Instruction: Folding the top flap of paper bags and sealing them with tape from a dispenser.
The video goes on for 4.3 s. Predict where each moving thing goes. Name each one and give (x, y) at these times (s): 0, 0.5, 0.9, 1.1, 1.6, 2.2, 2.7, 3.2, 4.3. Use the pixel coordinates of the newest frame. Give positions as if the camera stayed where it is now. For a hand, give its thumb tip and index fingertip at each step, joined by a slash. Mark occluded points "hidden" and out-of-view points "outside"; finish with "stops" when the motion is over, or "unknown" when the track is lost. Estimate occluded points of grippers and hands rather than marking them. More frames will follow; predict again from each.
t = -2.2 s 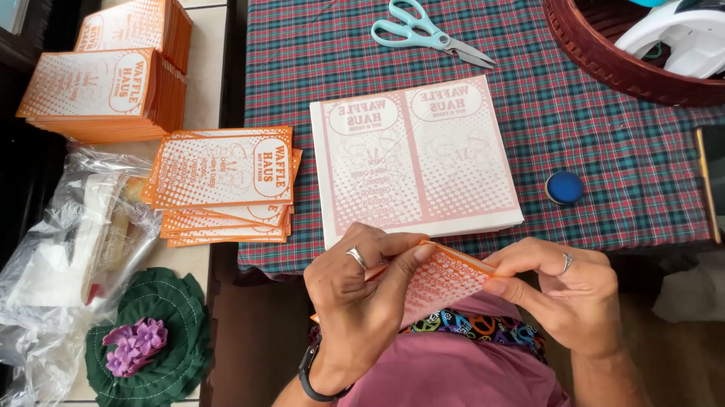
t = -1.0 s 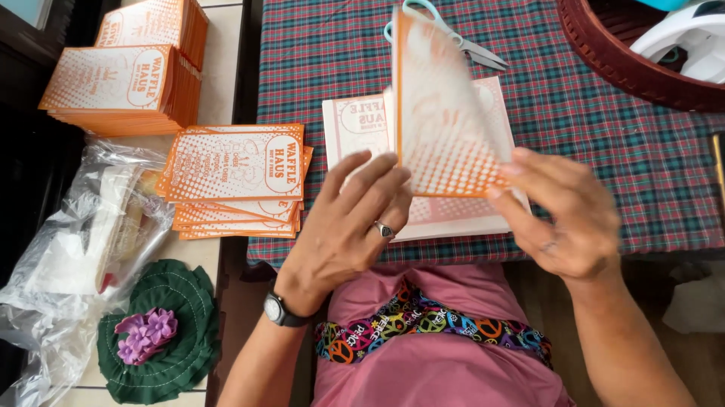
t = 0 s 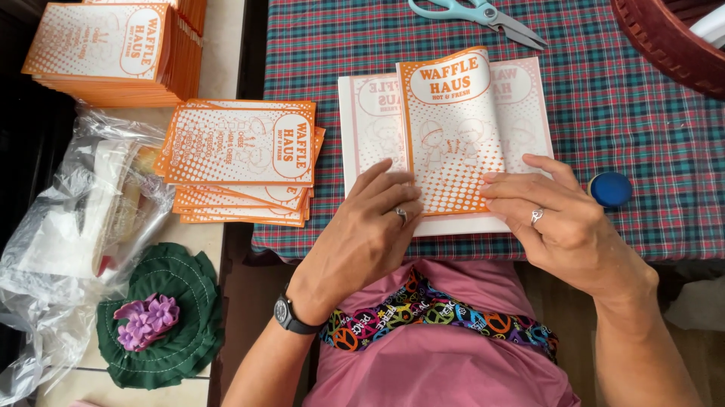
round blue creasing tool: (611, 189) (611, 189) (611, 189) (611, 189) (611, 189) (611, 189) (613, 193) (506, 190) (539, 193)
left hand: (425, 212)/(422, 213) (422, 194)/(434, 182) (413, 197)/(435, 173) (415, 199)/(434, 172) (422, 201)/(407, 139) (425, 201)/(415, 138) (424, 202)/(424, 146) (424, 203)/(423, 146) (424, 204)/(444, 148)
right hand: (498, 202)/(488, 209) (497, 203)/(490, 211) (492, 210)/(483, 200) (493, 210)/(482, 194) (493, 209)/(486, 198) (490, 209)/(482, 186) (589, 199)/(602, 180) (493, 199)/(500, 176) (518, 194)/(534, 174)

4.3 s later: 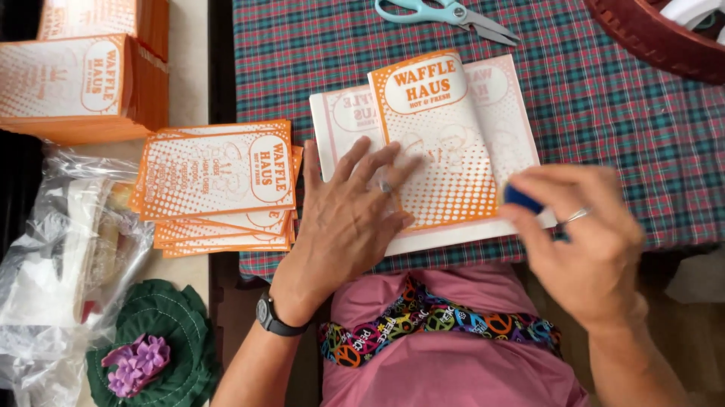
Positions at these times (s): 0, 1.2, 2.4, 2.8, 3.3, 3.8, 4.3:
orange and white Waffle Haus paper bag: (435, 140) (434, 163) (428, 153) (426, 157) (427, 185) (195, 126) (217, 157)
round blue creasing tool: (522, 198) (471, 67) (559, 191) (583, 197) (630, 191) stops
left hand: (408, 217)/(422, 159) (392, 223)/(437, 208) (413, 232)/(405, 166) (418, 230)/(427, 213) (408, 283)/(421, 261) (117, 179)/(120, 181) (271, 218)/(248, 203)
right hand: (501, 201)/(515, 179) (452, 87)/(459, 49) (538, 193)/(554, 173) (567, 195)/(574, 175) (616, 186)/(623, 170) (603, 185)/(619, 171) (583, 182)/(613, 146)

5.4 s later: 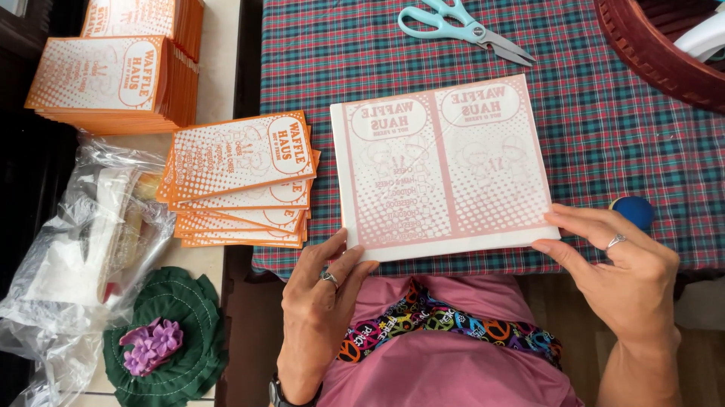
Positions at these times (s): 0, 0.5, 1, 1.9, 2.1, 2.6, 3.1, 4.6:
left hand: (370, 262)/(358, 247) (368, 261)/(357, 248) (365, 256)/(357, 247) (360, 248)/(352, 244) (358, 246)/(355, 238) (378, 265)/(355, 254) (371, 258)/(357, 249) (364, 237)/(352, 253)
right hand: (535, 242)/(551, 217) (533, 241)/(552, 210) (454, 254)/(459, 235) (447, 236)/(454, 234) (448, 234)/(455, 226) (448, 235)/(450, 229) (447, 237)/(454, 232) (450, 231)/(455, 226)

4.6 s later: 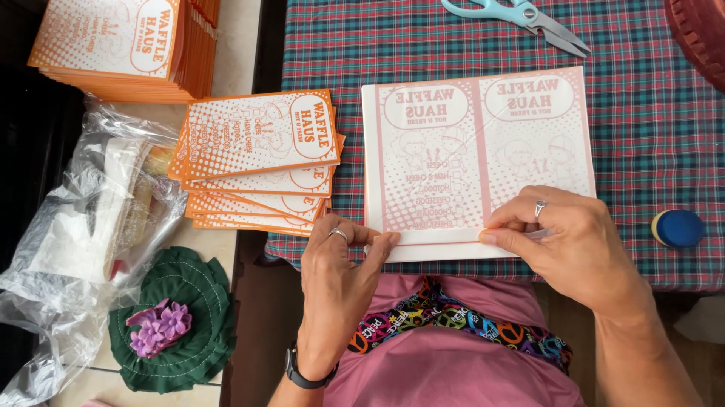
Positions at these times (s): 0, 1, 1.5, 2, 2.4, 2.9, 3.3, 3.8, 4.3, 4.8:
round blue creasing tool: (679, 228) (679, 228) (679, 228) (679, 228) (679, 228) (685, 232) (689, 230) (548, 257) (537, 255) (565, 244)
left hand: (390, 234)/(375, 250) (416, 279)/(455, 238) (419, 266)/(496, 235) (422, 265)/(514, 232) (415, 264)/(515, 232) (403, 262)/(518, 234) (403, 263)/(517, 233) (429, 263)/(519, 236) (438, 265)/(513, 232) (433, 269)/(509, 235)
right hand: (483, 235)/(490, 229) (503, 234)/(521, 232) (520, 236)/(529, 228) (549, 238)/(560, 235) (547, 234)/(566, 224) (645, 213)/(660, 210) (663, 231)/(672, 224) (515, 265)/(532, 240) (506, 264)/(525, 239) (539, 247)/(553, 230)

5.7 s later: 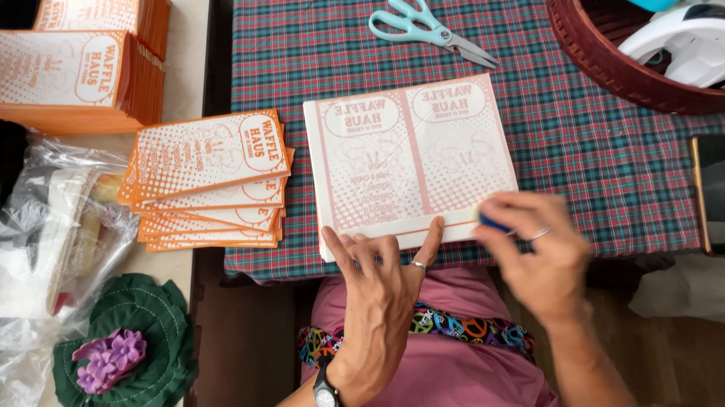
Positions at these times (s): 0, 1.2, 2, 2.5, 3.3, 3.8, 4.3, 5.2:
round blue creasing tool: (495, 218) (434, 229) (402, 226) (405, 232) (369, 233) (341, 233) (453, 245) (556, 204)
left hand: (391, 261)/(445, 217) (392, 233)/(377, 219) (380, 225)/(386, 217) (428, 254)/(410, 238) (382, 257)/(378, 240) (357, 245)/(354, 231) (451, 272)/(460, 250) (355, 237)/(360, 230)
right hand: (477, 226)/(485, 208) (424, 250)/(431, 215) (381, 253)/(396, 209) (419, 249)/(433, 228) (419, 251)/(436, 235) (419, 249)/(435, 233) (448, 248)/(448, 224) (558, 200)/(569, 192)

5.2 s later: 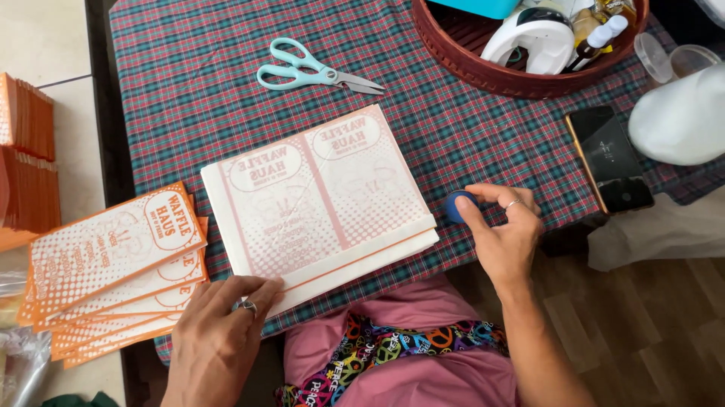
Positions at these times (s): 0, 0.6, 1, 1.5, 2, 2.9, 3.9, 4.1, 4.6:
Waffle Haus printed paper sheet: (319, 201) (321, 200) (324, 198) (323, 195) (311, 216) (307, 229) (305, 186) stops
left hand: (274, 291)/(277, 282) (279, 293)/(279, 283) (270, 293)/(272, 277) (247, 297)/(264, 274) (280, 333)/(297, 309) (270, 324)/(290, 293) (326, 263)/(331, 245) (327, 264)/(332, 244) (392, 255)/(365, 246)
right hand: (461, 201)/(469, 191) (324, 300)/(326, 269) (325, 293)/(330, 265) (320, 292)/(334, 270) (347, 277)/(345, 296) (377, 259)/(367, 259) (402, 237)/(403, 228) (403, 236)/(402, 228) (398, 234)/(400, 233)

